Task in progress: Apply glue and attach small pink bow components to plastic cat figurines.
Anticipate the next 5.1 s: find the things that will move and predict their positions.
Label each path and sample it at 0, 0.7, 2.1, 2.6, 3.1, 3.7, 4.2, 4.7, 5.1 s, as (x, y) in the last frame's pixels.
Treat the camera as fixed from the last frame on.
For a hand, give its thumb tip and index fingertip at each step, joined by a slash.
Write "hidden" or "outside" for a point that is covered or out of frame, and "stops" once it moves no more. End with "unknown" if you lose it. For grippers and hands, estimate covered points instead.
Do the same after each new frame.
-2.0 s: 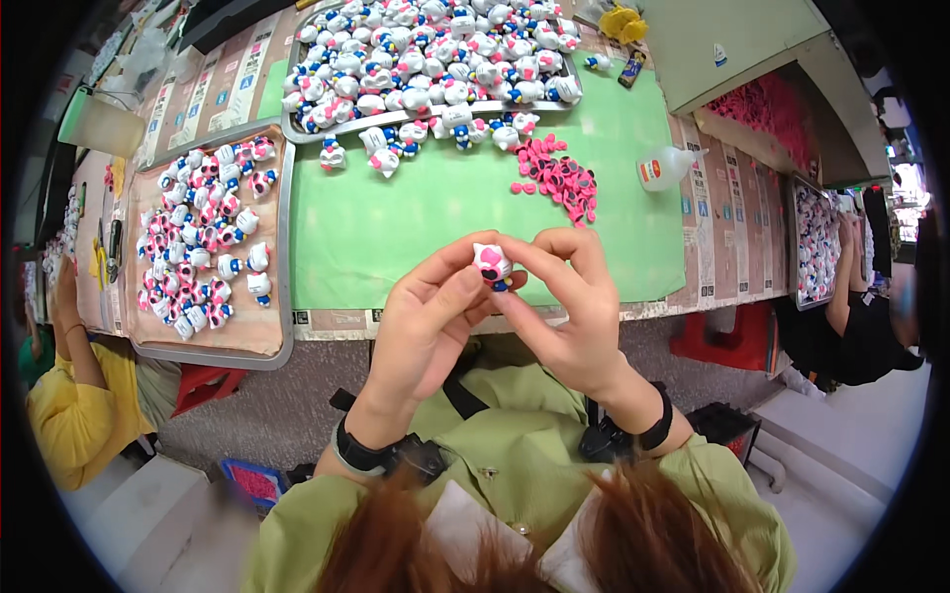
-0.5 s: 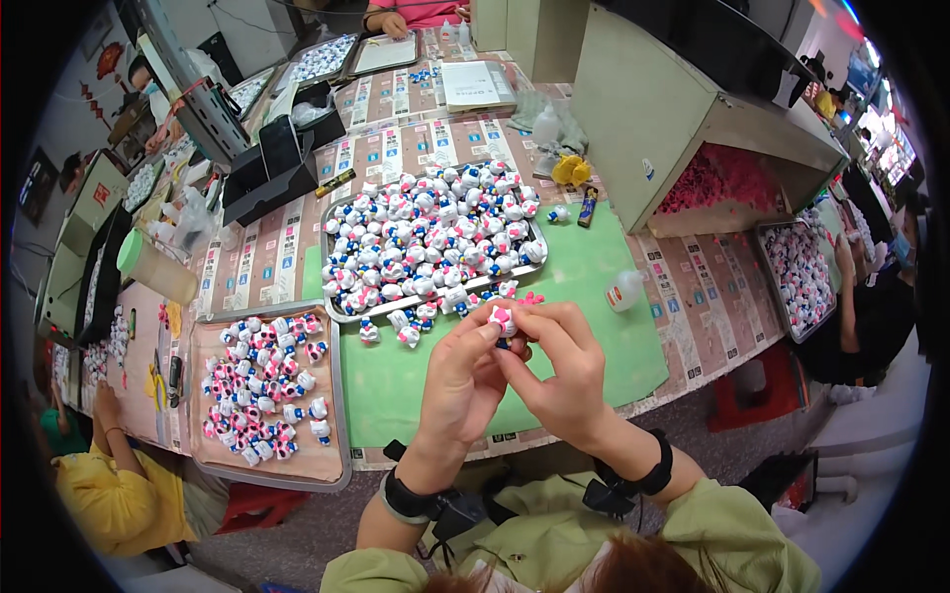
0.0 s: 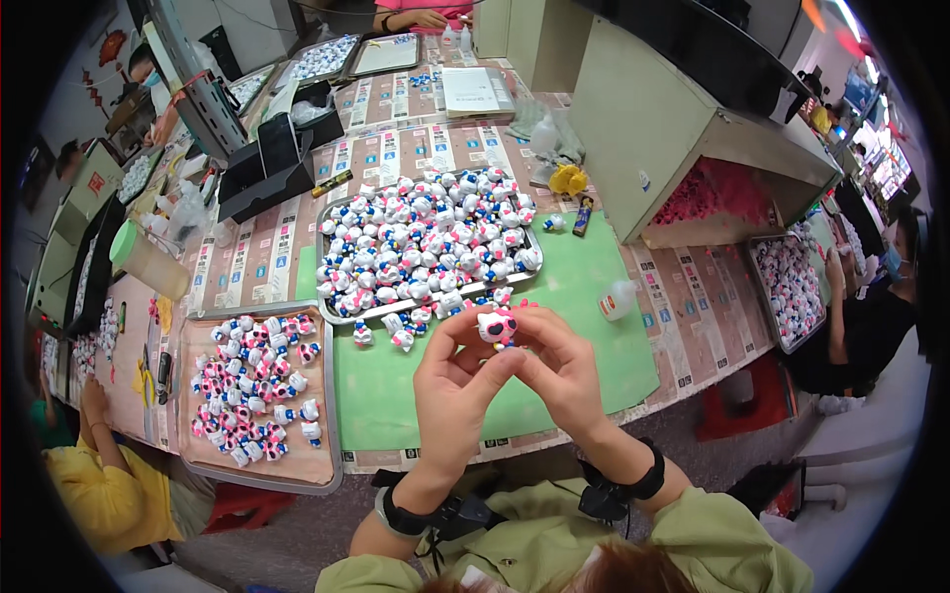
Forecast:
white cat figurine: (497, 329) (463, 384) hidden hidden hidden hidden hidden hidden hidden
left hand: (514, 352)/(488, 308) (460, 380)/(453, 370) unknown
right hand: (506, 356)/(506, 315) (485, 408)/(476, 368) unknown

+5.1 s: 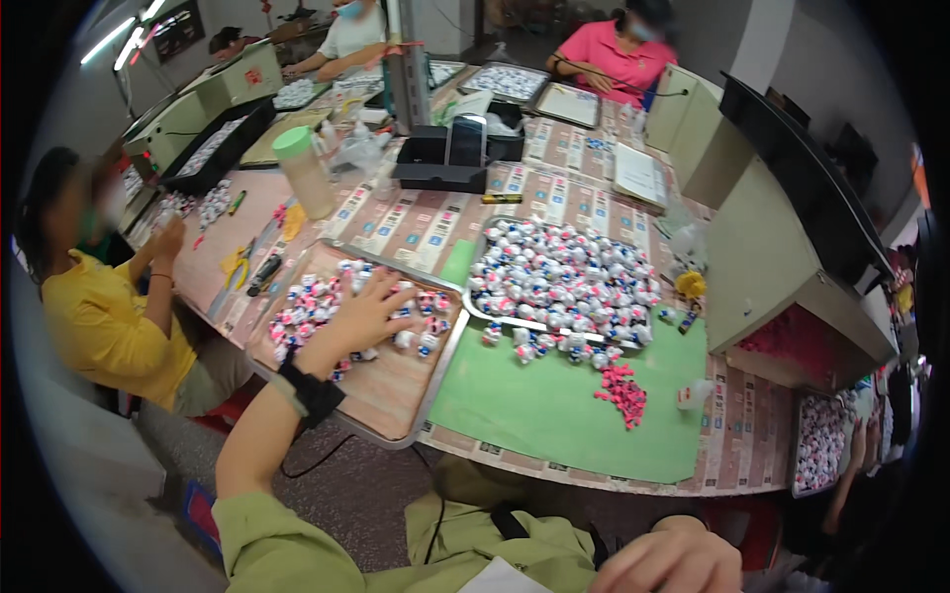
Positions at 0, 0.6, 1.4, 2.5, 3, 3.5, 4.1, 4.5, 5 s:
white cat figurine: (524, 353) (524, 353) (524, 353) (521, 373) (517, 387) (519, 418) (528, 419) (530, 401) (524, 406)
translucent glue bottle: (693, 394) (693, 394) (693, 394) (694, 402) (645, 425) (596, 433) stops
left hand: (410, 325)/(413, 288) (375, 334)/(372, 295) outside (510, 388)/(515, 366) (515, 399)/(518, 376) (522, 427)/(522, 408) (530, 431)/(532, 409) (539, 413)/(531, 377) (532, 416)/(524, 391)

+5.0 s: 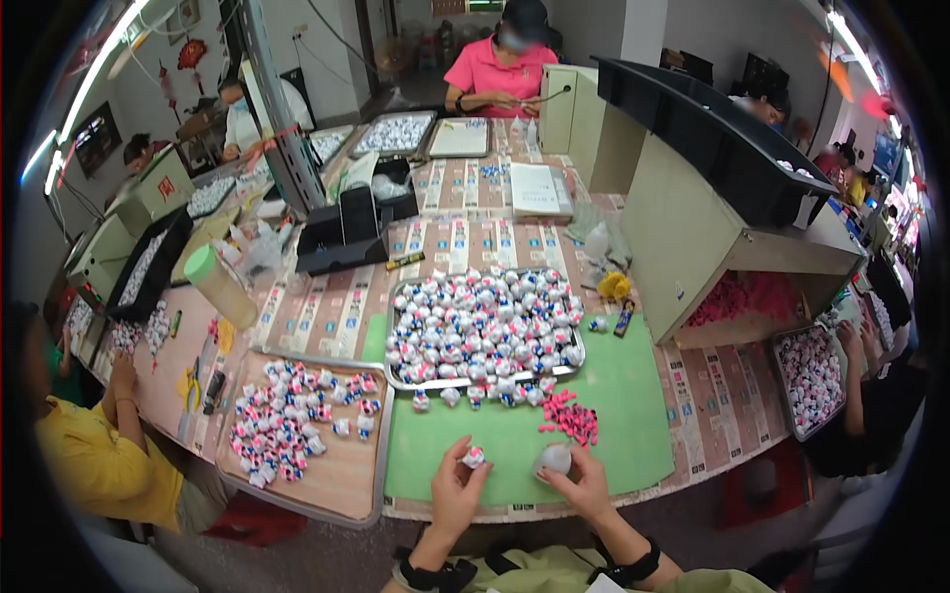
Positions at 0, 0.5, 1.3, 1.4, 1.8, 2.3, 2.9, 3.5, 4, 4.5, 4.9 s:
white cat figurine: (473, 458) (469, 457) (485, 456) (485, 457) (485, 456) (487, 458) (490, 458) (490, 457) (494, 451) (507, 450) (534, 461)
translucent glue bottle: (554, 461) (562, 461) (566, 482) (566, 484) (564, 482) (564, 485) (577, 485) (578, 489) (642, 384) stops
small pink bow piece: hidden hidden hidden hidden hidden hidden hidden hidden hidden (591, 435) (543, 454)
left hand: (486, 464)/(471, 443) (480, 463)/(474, 438) (501, 477)/(495, 448) (501, 479)/(495, 451) (502, 482)/(497, 454) (504, 484)/(499, 456) (502, 482)/(501, 456) (498, 483)/(496, 456) (481, 471)/(476, 448) (493, 474)/(489, 451) (537, 490)/(542, 463)
right hand: (546, 474)/(551, 452) (562, 467)/(560, 437) (559, 512)/(593, 470) (557, 516)/(593, 472) (553, 515)/(587, 471) (551, 515)/(581, 471) (560, 512)/(592, 471) (558, 513)/(588, 473) (635, 391)/(656, 376) (599, 438)/(601, 431) (559, 458)/(554, 447)

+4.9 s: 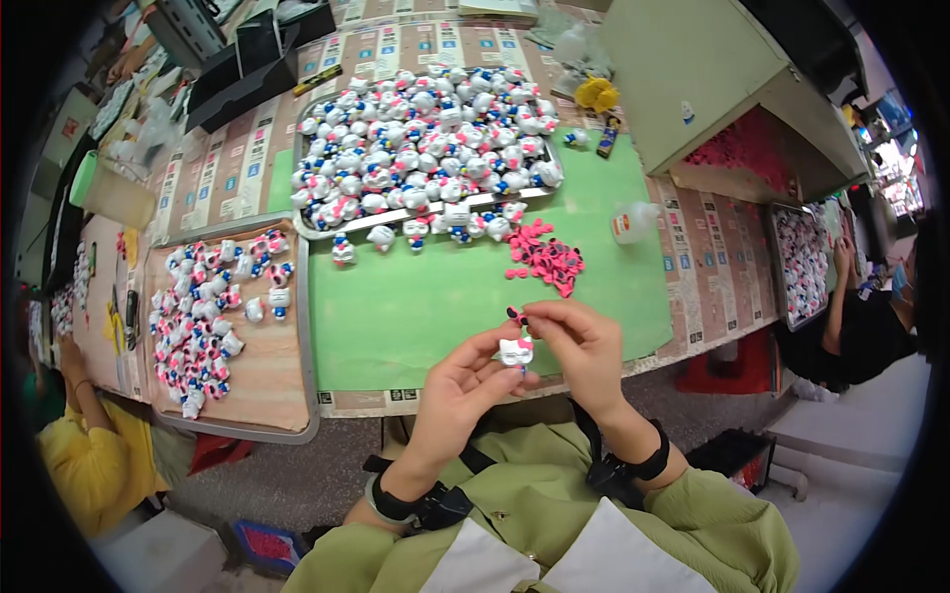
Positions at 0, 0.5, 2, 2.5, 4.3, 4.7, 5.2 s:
white cat figurine: (517, 353) (491, 340) (476, 335) (480, 336) (498, 365) (485, 328) (486, 336)
small pink bow piece: (517, 316) (517, 316) (484, 335) hidden (500, 360) (493, 329) (478, 335)
left hand: (514, 373)/(517, 330) (490, 360)/(491, 321) (477, 344)/(476, 325) (463, 348)/(463, 330) (490, 370)/(490, 349) (479, 345)/(476, 316) (463, 336)/(485, 305)
right hand: (539, 322)/(532, 306) (532, 327)/(527, 310) (501, 347)/(489, 334) (490, 358)/(482, 344) (501, 361)/(500, 354) (500, 355)/(495, 313) (491, 358)/(492, 317)

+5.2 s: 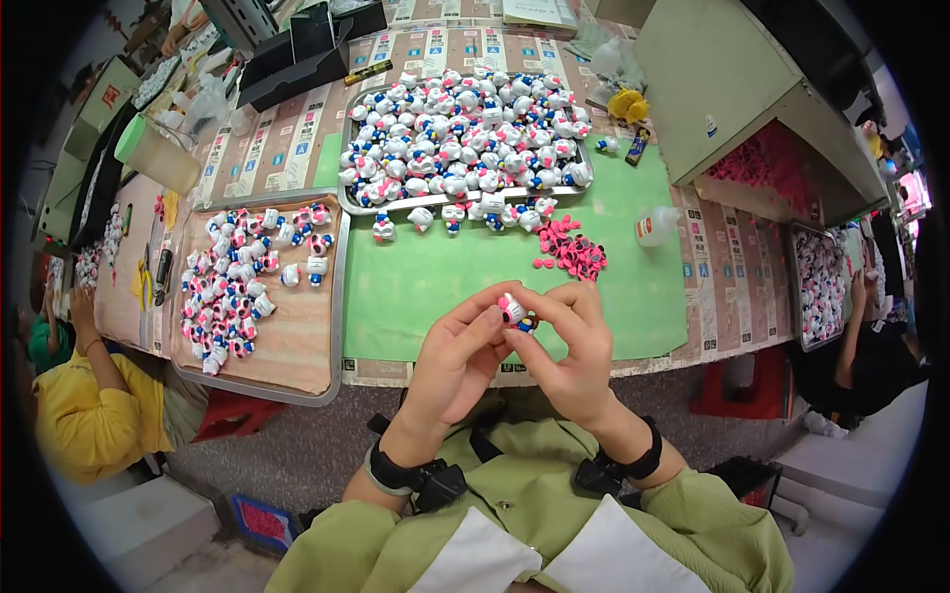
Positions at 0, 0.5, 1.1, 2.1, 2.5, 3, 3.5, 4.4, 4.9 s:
white cat figurine: (514, 311) (339, 285) hidden hidden hidden hidden hidden hidden hidden
white cat figurine: (383, 227) (383, 227) (383, 227) (440, 312) (431, 302) (440, 309) (453, 282) (488, 302) (494, 304)
translucent glue bottle: (656, 227) (656, 227) (656, 227) (642, 264) (687, 253) (773, 214) (635, 283) (600, 334) (597, 336)
small pink bow piece: (506, 310) (342, 281) hidden hidden hidden hidden hidden hidden hidden
left hand: (492, 309)/(514, 284) (346, 285)/(340, 274) (386, 244)/(378, 216) (443, 315)/(438, 293) (439, 314)/(428, 285) (443, 320)/(426, 289) (453, 298)/(443, 264) (494, 321)/(490, 281) (499, 326)/(494, 283)
right hand: (516, 333)/(521, 292) (575, 324)/(597, 280) (631, 324)/(652, 286) (634, 280)/(635, 257) (676, 262)/(676, 228) (745, 218)/(757, 170) (625, 294)/(616, 247) (571, 364)/(615, 315) (569, 365)/(611, 316)

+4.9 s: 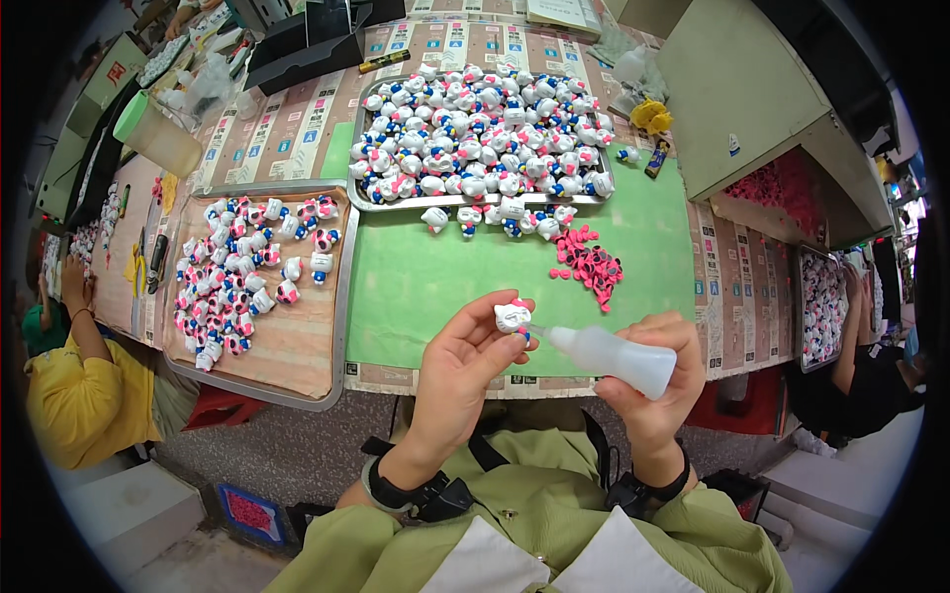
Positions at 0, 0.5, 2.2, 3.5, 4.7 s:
white cat figurine: (514, 317) (508, 315) (499, 319) (523, 324) (459, 336)
translucent glue bottle: (620, 357) (638, 353) (663, 248) stops
small pink bow piece: hidden hidden (600, 303) (563, 282) (595, 233)
left hand: (516, 340)/(512, 293) (512, 337)/(511, 290) (501, 334)/(498, 298) (520, 345)/(525, 306) (458, 354)/(458, 315)
right hand: (589, 386)/(635, 338) (606, 383)/(649, 337) (602, 307)/(614, 300) (566, 300)/(560, 297) (606, 256)/(610, 242)

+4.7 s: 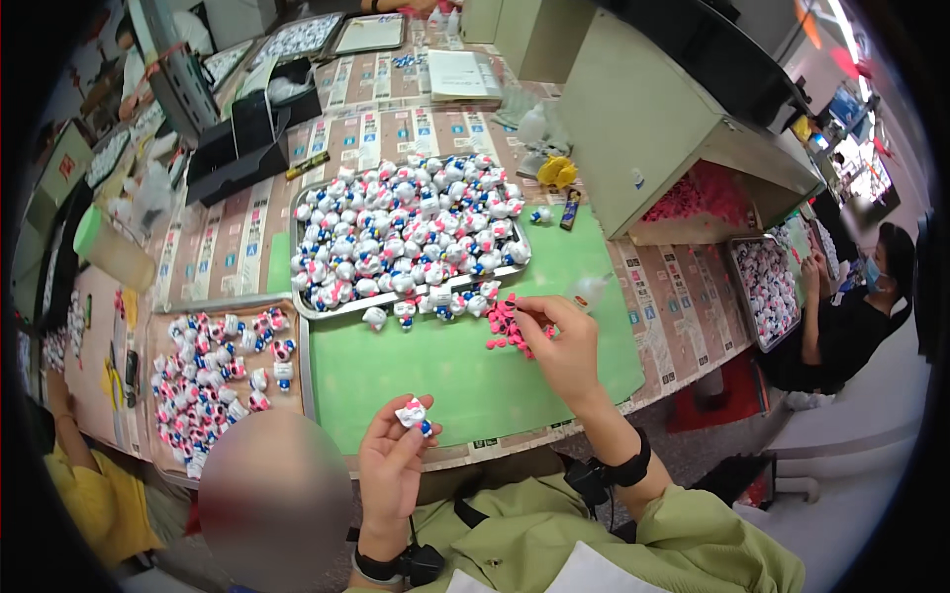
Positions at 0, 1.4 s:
white cat figurine: (414, 417) (460, 405)
small pink bow piece: (512, 302) (467, 401)
left hand: (417, 433)/(410, 398) (461, 421)/(455, 388)
right hand: (527, 319)/(527, 306) (480, 413)/(467, 389)

